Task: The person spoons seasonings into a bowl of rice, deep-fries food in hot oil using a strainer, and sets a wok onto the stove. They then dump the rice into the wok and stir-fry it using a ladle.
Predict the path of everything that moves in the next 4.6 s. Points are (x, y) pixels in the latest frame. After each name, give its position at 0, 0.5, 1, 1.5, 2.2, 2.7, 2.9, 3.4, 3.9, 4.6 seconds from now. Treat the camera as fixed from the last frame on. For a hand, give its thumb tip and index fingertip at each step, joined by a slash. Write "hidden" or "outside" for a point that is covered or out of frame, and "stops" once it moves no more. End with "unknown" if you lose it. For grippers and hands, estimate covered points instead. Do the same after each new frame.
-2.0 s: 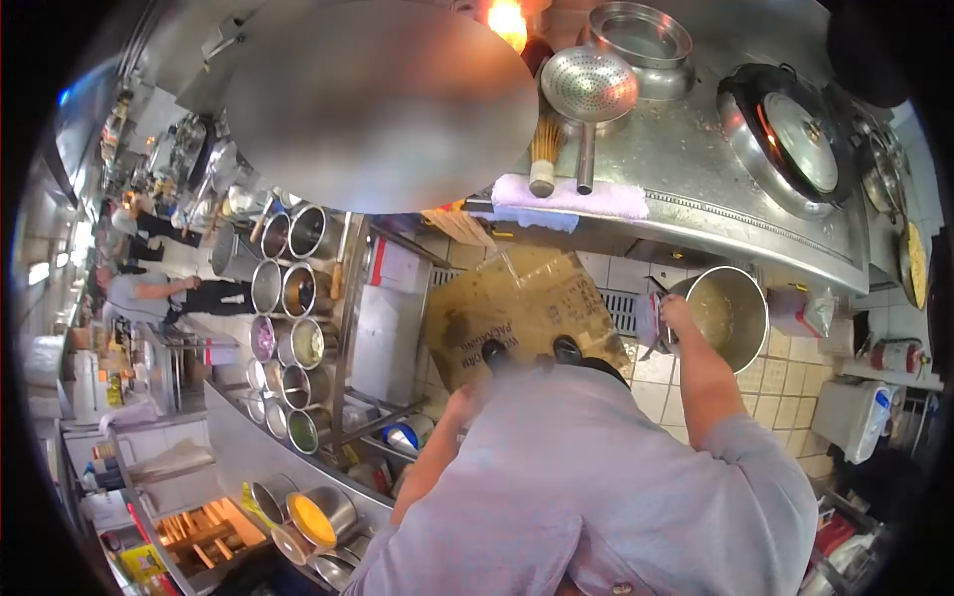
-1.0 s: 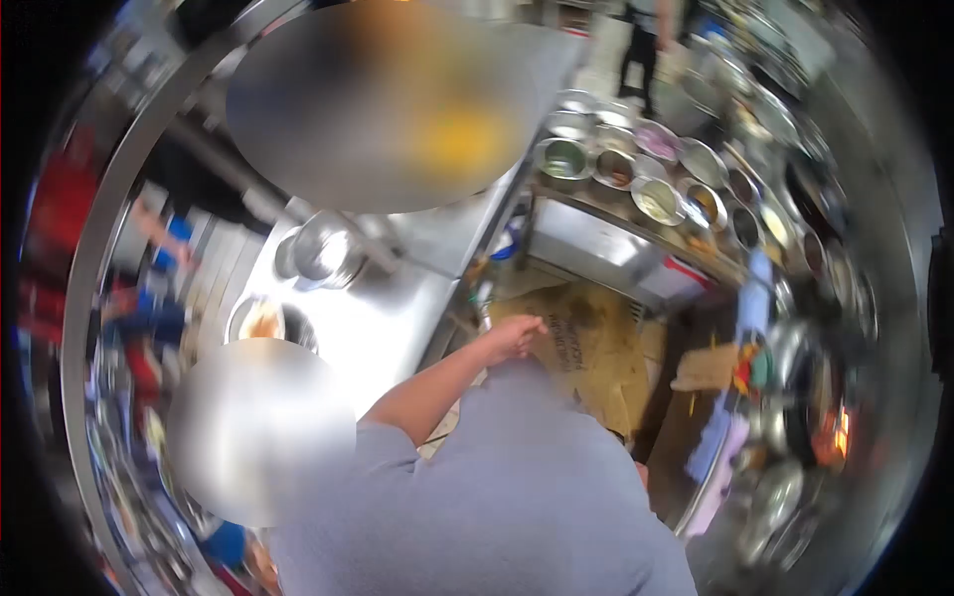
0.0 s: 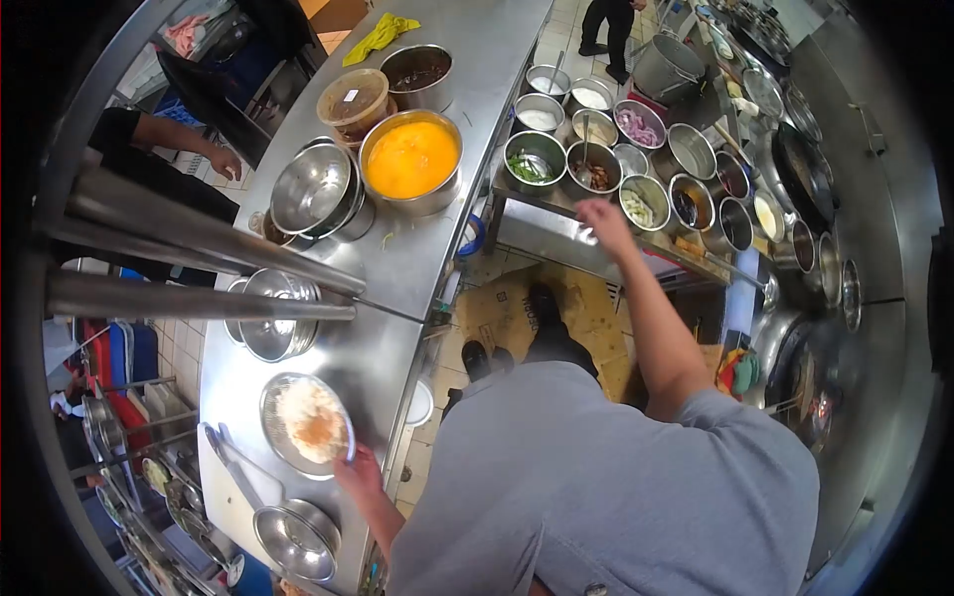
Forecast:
steel bowl of rice: (306, 425) (457, 288) (517, 189) (529, 190) (550, 154) (565, 121) (568, 124) (540, 183) (549, 170) (556, 124)
metal seasoning spoon: hidden (595, 134) (595, 134) (583, 140) (593, 145) (606, 117) (598, 102) (536, 114) (537, 125) (572, 85)
left hand: (341, 451)/(338, 437) (472, 359)/(465, 343) (514, 254)/(506, 248) (528, 252)/(517, 251) (535, 217)/(522, 218) (538, 182)/(532, 187) (542, 191)/(539, 190) (530, 252)/(519, 249) (534, 238)/(528, 239) (535, 190)/(523, 191)
right hand: (582, 208)/(576, 209) (605, 113)/(604, 112) (635, 115)/(633, 116) (611, 122)/(607, 121) (618, 125)/(614, 129) (642, 99)/(637, 101) (634, 89)/(629, 89) (557, 99)/(553, 98) (559, 107)/(554, 109) (599, 72)/(592, 73)

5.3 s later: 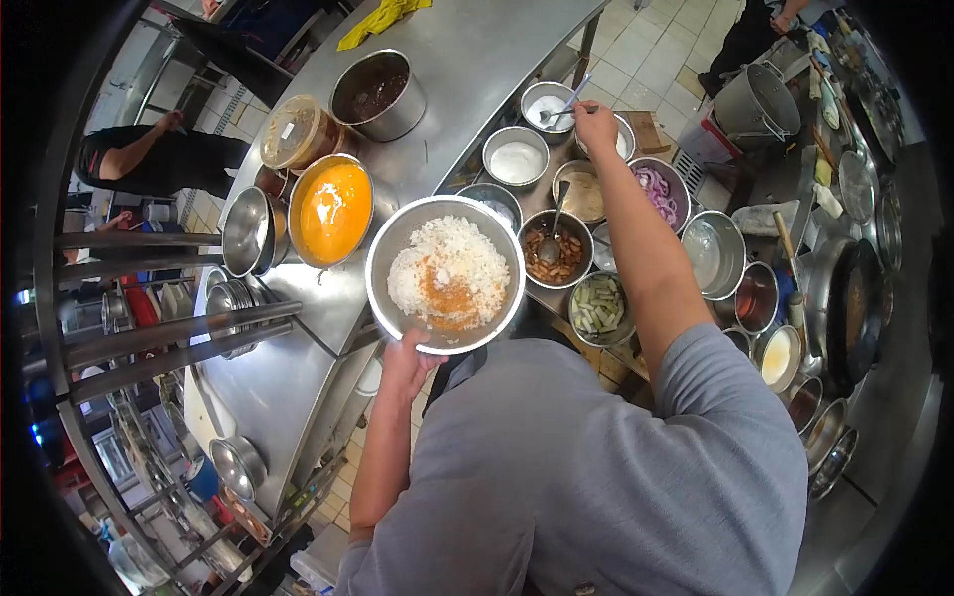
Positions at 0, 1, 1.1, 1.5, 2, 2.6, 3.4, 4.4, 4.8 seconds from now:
steel bowl of rice: (444, 274) (448, 252) (447, 250) (446, 232) (461, 207) (291, 396) hidden hidden hidden
metal seasoning spoon: (562, 113) (587, 124) (588, 124) (573, 126) (600, 201) (503, 253) (503, 253) hidden hidden
left hand: (424, 332)/(428, 318) (426, 310)/(433, 297) (425, 309)/(432, 296) (424, 290)/(431, 277) (444, 278)/(460, 266) (319, 423)/(321, 412) (382, 352)/(376, 372) (450, 416)/(449, 409) (558, 464)/(571, 456)
right hand: (576, 106)/(574, 108) (616, 123)/(609, 120) (619, 124)/(612, 120) (619, 122)/(611, 117) (651, 181)/(644, 181) (555, 144)/(557, 138) (419, 387)/(424, 374) (458, 515)/(461, 508) (477, 514)/(483, 506)

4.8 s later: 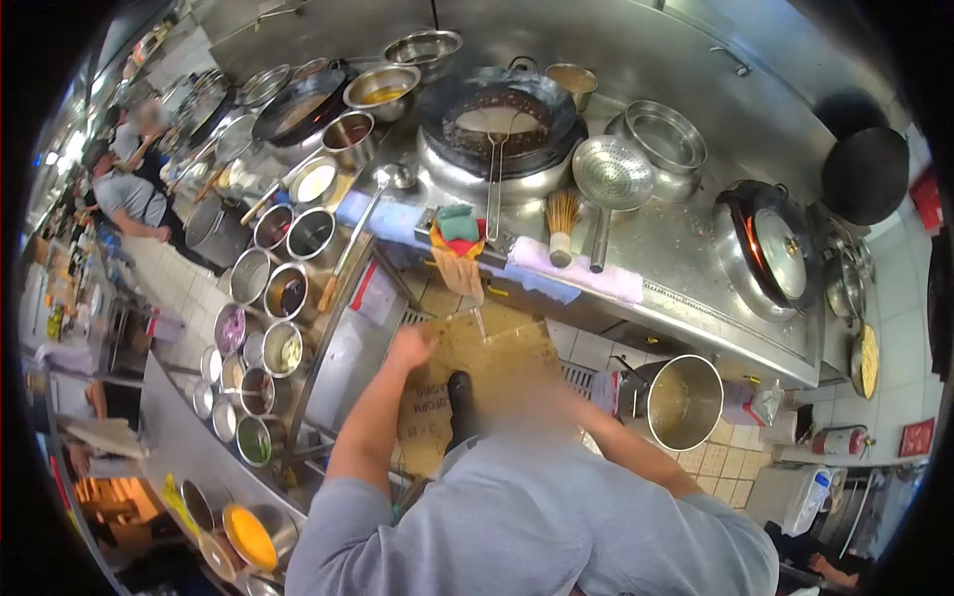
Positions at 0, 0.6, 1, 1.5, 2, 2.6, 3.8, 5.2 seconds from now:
green folded cloth: (456, 223) (470, 228) (454, 281) (519, 344) (525, 374) (539, 337) (518, 336) (499, 347)
left hand: (435, 342)/(429, 331) (462, 237)/(467, 205) (443, 281)/(458, 280) (494, 307)/(510, 315) (510, 331)/(523, 340) (502, 290)/(512, 299) (522, 339)/(518, 298) (517, 354)/(509, 319)
right hand: (532, 404)/(530, 399) (538, 408)/(540, 408) (502, 362)/(504, 355) (536, 342)/(531, 326) (528, 384)/(527, 360) (531, 367)/(563, 335) (519, 360)/(518, 336) (550, 347)/(539, 347)

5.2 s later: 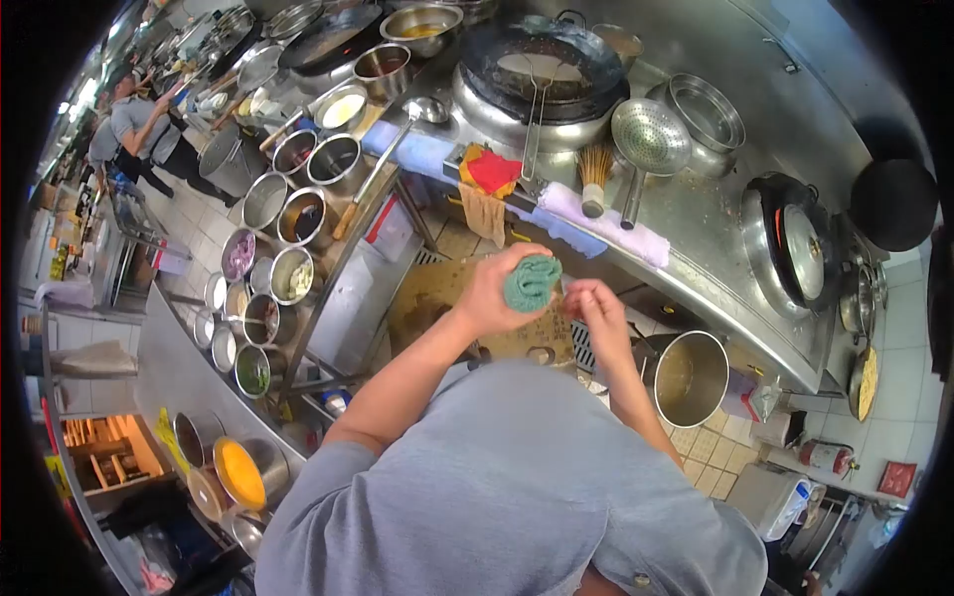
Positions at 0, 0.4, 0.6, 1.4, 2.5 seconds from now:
green folded cloth: (531, 283) (461, 199) (435, 191) (371, 303) (480, 277)
left hand: (550, 293)/(546, 254) (475, 211)/(470, 182) (447, 202)/(446, 189) (372, 313)/(366, 310) (489, 291)/(485, 285)
right hand: (581, 292)/(568, 291) (467, 238)/(472, 244) (437, 221)/(446, 223) (477, 302)/(486, 307) (539, 303)/(535, 305)

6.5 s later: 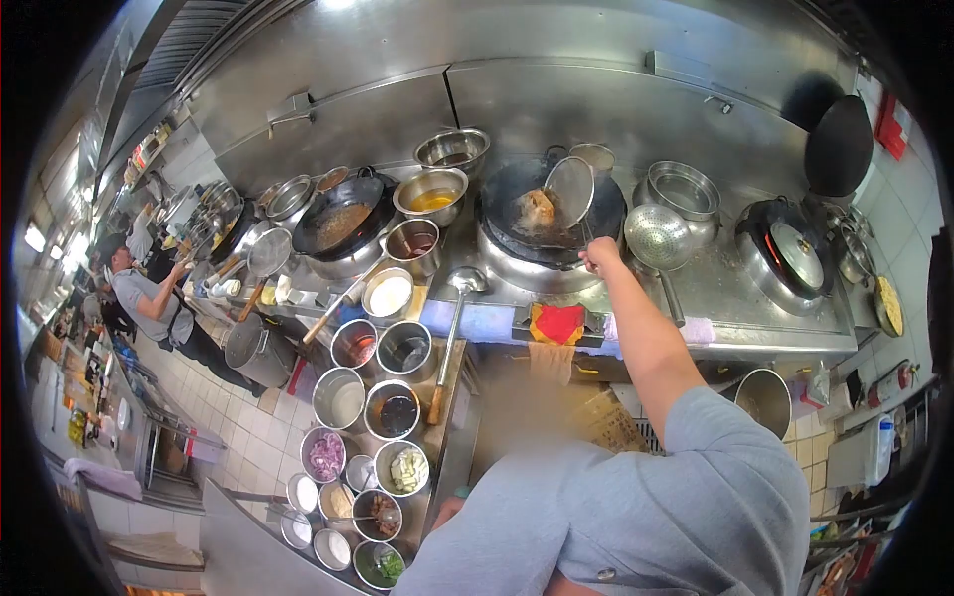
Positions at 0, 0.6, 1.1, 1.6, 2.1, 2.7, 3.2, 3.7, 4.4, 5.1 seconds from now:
green folded cloth: hidden hidden (522, 480) (530, 502) (538, 523) (547, 513) (519, 493) (488, 461) (527, 409) hidden
wire-handled mesh strainer: (568, 192) (579, 206) (578, 207) (578, 207) (578, 207) (578, 207) (570, 206) (599, 174) (672, 235) (822, 517)
right hand: (589, 248)/(583, 248) (598, 252)/(589, 259) (667, 462)/(665, 464) (709, 441)/(706, 442) (680, 427)/(677, 428) (646, 424)/(643, 432) (584, 247)/(576, 252) (640, 235)/(636, 235) (676, 305)/(675, 305) (726, 587)/(726, 583)

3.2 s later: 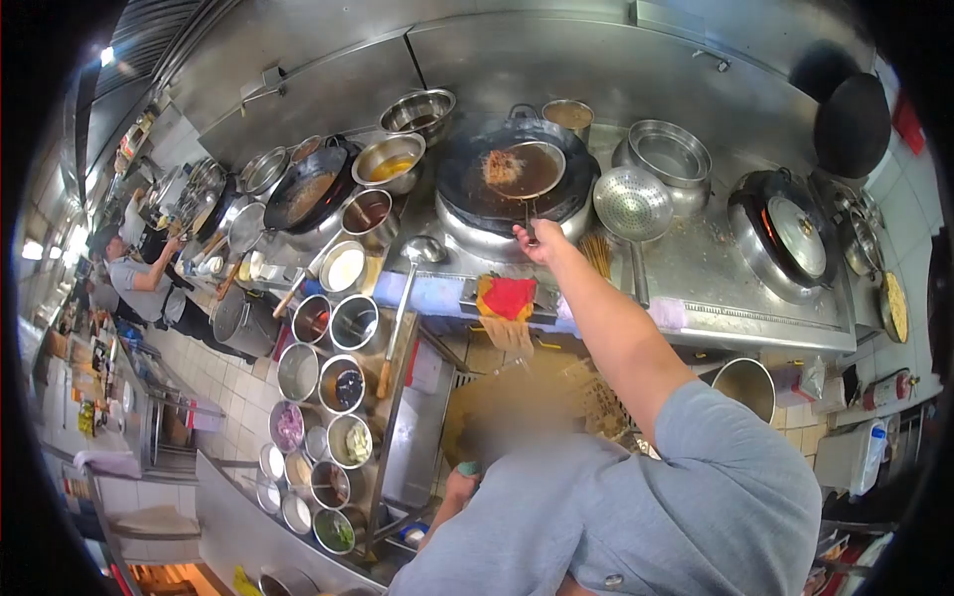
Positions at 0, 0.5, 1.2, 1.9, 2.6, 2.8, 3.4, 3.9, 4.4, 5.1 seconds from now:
green folded cloth: (467, 469) (443, 433) (479, 384) hidden hidden hidden hidden hidden (466, 379) (489, 227)
wire-handled mesh strainer: (528, 170) (556, 135) (646, 204) (764, 566) hidden outside (691, 492) (676, 452) (659, 421) hidden
left hand: (478, 475)/(469, 468) (452, 443)/(445, 440) (485, 396)/(475, 392) (540, 358)/(538, 351) (534, 376)/(533, 369) (528, 376)/(527, 369) (483, 316)/(475, 314) (472, 385)/(463, 382) (477, 368)/(469, 372) (485, 201)/(498, 217)
right hand: (530, 219)/(524, 223) (591, 207)/(585, 207) (639, 285)/(640, 284) outside outside outside (674, 473)/(670, 472) (680, 436)/(679, 434) (646, 439)/(640, 442) (610, 401)/(605, 404)

